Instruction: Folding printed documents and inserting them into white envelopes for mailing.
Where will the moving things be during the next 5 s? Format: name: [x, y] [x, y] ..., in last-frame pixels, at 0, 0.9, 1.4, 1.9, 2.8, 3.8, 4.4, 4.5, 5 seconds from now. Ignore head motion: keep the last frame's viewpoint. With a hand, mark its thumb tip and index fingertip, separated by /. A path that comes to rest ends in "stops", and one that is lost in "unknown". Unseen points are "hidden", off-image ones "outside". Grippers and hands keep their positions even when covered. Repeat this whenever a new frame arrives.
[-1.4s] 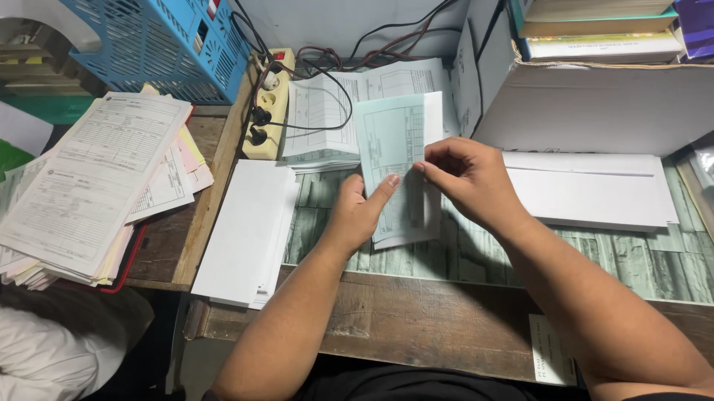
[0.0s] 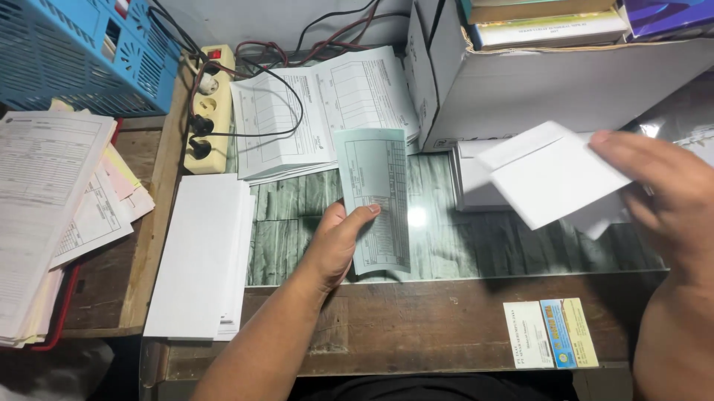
white envelope: [554, 175] [538, 168] [561, 160] stops
pale green printed form: [376, 200] [383, 200] [418, 224] [415, 287] [427, 226] [403, 223] [425, 196] [427, 189] [415, 206]
left hand: [376, 207]/[369, 203] [383, 205]/[365, 220] [414, 236]/[410, 204] [418, 257]/[439, 251] [431, 238]/[416, 223] [375, 250]/[383, 234] [386, 221]/[385, 183] [376, 222]/[371, 191] [352, 232]/[309, 174]
right hand: [634, 179]/[597, 141] [543, 204]/[539, 163] [486, 232]/[478, 204] [451, 293]/[456, 269] [457, 242]/[467, 224] [468, 227]/[472, 226] [530, 191]/[535, 192] [541, 188]/[547, 187] [558, 217]/[588, 175]

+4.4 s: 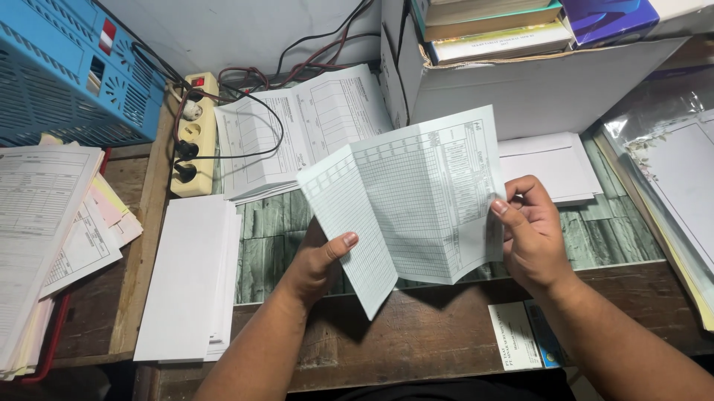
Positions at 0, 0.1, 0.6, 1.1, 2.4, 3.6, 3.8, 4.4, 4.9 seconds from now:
pale green printed form: [399, 212] [402, 205] [388, 223] [364, 299] [411, 296] stops
left hand: [363, 238]/[362, 201] [353, 240]/[349, 209] [324, 252]/[286, 197] [318, 303]/[250, 235] [433, 361]/[456, 289] [429, 363]/[426, 313] [428, 359]/[429, 289] [399, 347]/[397, 268] [388, 331]/[354, 247]
right hand: [498, 202]/[504, 202] [509, 198]/[515, 196] [525, 226]/[550, 184] [458, 295]/[430, 265] [479, 293]/[465, 259] [422, 313]/[402, 258] [414, 331]/[407, 260] [422, 335]/[412, 260] [445, 313]/[457, 235]

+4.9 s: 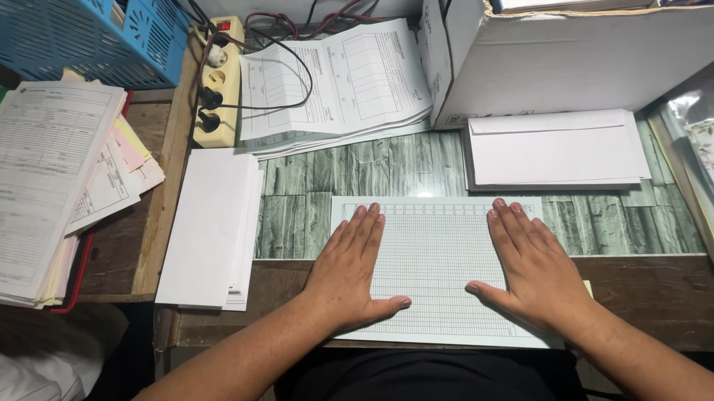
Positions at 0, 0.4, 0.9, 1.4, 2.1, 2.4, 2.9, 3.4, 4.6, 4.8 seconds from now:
pale green printed form: [440, 271] [441, 270] [441, 270] [440, 270] [440, 269] [442, 267] [441, 268] [410, 277] [327, 107] [347, 144]
left hand: [409, 301]/[382, 214] [434, 309]/[427, 239] [438, 321]/[399, 242] [443, 297]/[397, 230] [407, 281]/[352, 227] [439, 307]/[434, 232] [395, 273]/[381, 223] [373, 355]/[383, 305] [251, 208]/[272, 161] [304, 226]/[312, 181]
right hand: [469, 289]/[491, 210] [452, 297]/[464, 235] [451, 303]/[476, 233] [454, 288]/[488, 231] [484, 279]/[514, 225] [450, 288]/[456, 227] [509, 281]/[512, 238] [514, 356]/[473, 298] [452, 90]/[437, 95] [455, 153]/[448, 159]

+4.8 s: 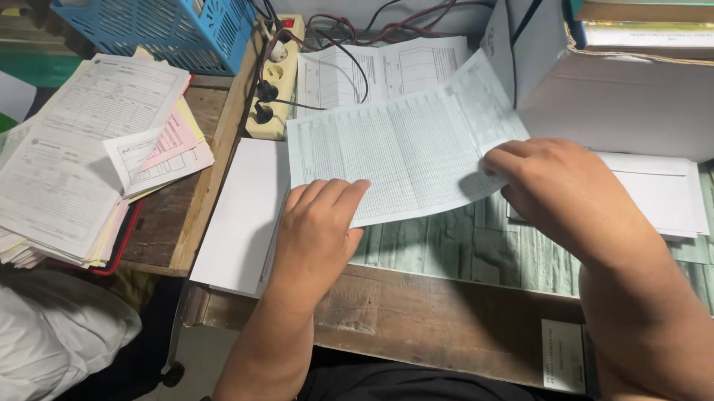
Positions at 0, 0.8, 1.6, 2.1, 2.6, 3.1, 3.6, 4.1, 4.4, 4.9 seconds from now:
pale green printed form: [404, 154] [384, 117] [390, 99] [390, 100] [389, 98] [381, 96] [379, 99] [379, 108] [381, 112] [386, 121]
stack of creased printed forms: [379, 72] [379, 72] [379, 72] [379, 72] [379, 72] [372, 97] [369, 97] [368, 105] [369, 109] [374, 123]
left hand: [347, 228]/[365, 185] [340, 167]/[341, 141] [358, 162]/[357, 141] [360, 162]/[357, 137] [360, 164]/[363, 140] [385, 168]/[375, 142] [384, 169]/[368, 146] [382, 169]/[365, 137] [382, 170]/[366, 137] [379, 201]/[380, 130]
right hand: [512, 178]/[504, 182] [464, 160]/[449, 144] [439, 163]/[430, 145] [441, 166]/[428, 144] [429, 148]/[421, 125] [403, 58]/[412, 28] [400, 57]/[418, 33] [400, 58]/[423, 38] [399, 56]/[432, 63] [421, 53]/[435, 62]

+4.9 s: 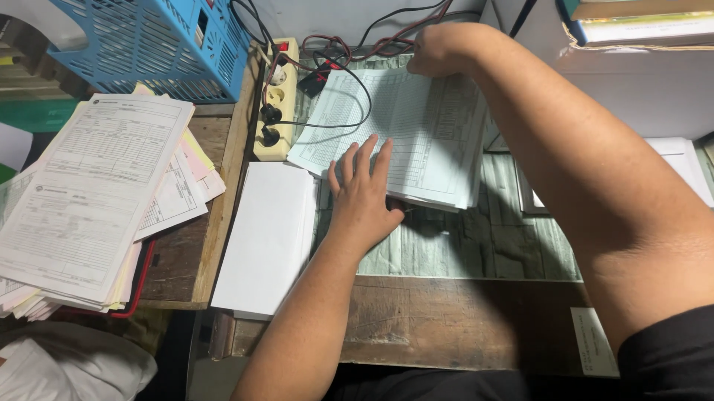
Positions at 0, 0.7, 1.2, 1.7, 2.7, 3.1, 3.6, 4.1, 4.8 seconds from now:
pale green printed form: [393, 134] [439, 159] [393, 130] [351, 104] [459, 200] [510, 254] [545, 251] [555, 252] [545, 237]
stack of creased printed forms: [393, 137] [438, 163] [389, 104] [383, 106] [457, 204] [508, 254] [545, 239] [553, 237] [543, 225]
left hand: [395, 212]/[390, 143] [386, 187]/[408, 163] [352, 159]/[345, 143] [346, 157]/[332, 141] [428, 255]/[465, 228] [470, 251]/[424, 190] [444, 228]/[429, 209] [427, 247]/[420, 236] [436, 243]/[428, 228]
right hand: [420, 65]/[432, 72] [488, 80]/[475, 65] [424, 240]/[401, 216] [435, 282]/[435, 286] [517, 207]/[504, 191] [596, 293]/[565, 278] [656, 316]/[639, 291] [662, 288]/[694, 267] [624, 277]/[649, 250]

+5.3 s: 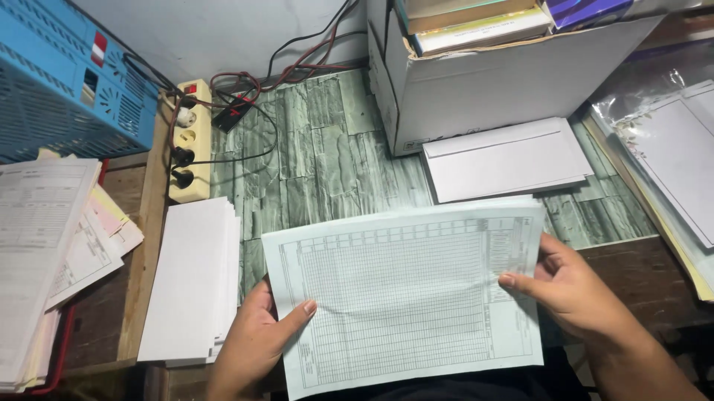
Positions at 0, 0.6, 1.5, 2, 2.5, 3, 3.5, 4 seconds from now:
pale green printed form: [404, 299] [394, 292] [394, 286] [400, 287] [404, 272] [408, 257] [397, 311] [400, 290]
stack of creased printed forms: [404, 296] [394, 287] [394, 279] [400, 277] [412, 313] [407, 247] [397, 311] [400, 290]
left hand: [310, 303]/[303, 279] [305, 300]/[309, 289] [322, 292]/[298, 272] [323, 296]/[301, 279] [252, 339]/[287, 308] [306, 289]/[282, 281] [315, 306]/[290, 270] [320, 282]/[287, 234]
right hand: [503, 281]/[498, 234] [492, 274]/[494, 239] [487, 289]/[500, 249] [472, 278]/[479, 252] [520, 306]/[503, 281] [506, 267]/[520, 249] [476, 289]/[484, 219] [482, 275]/[493, 209]

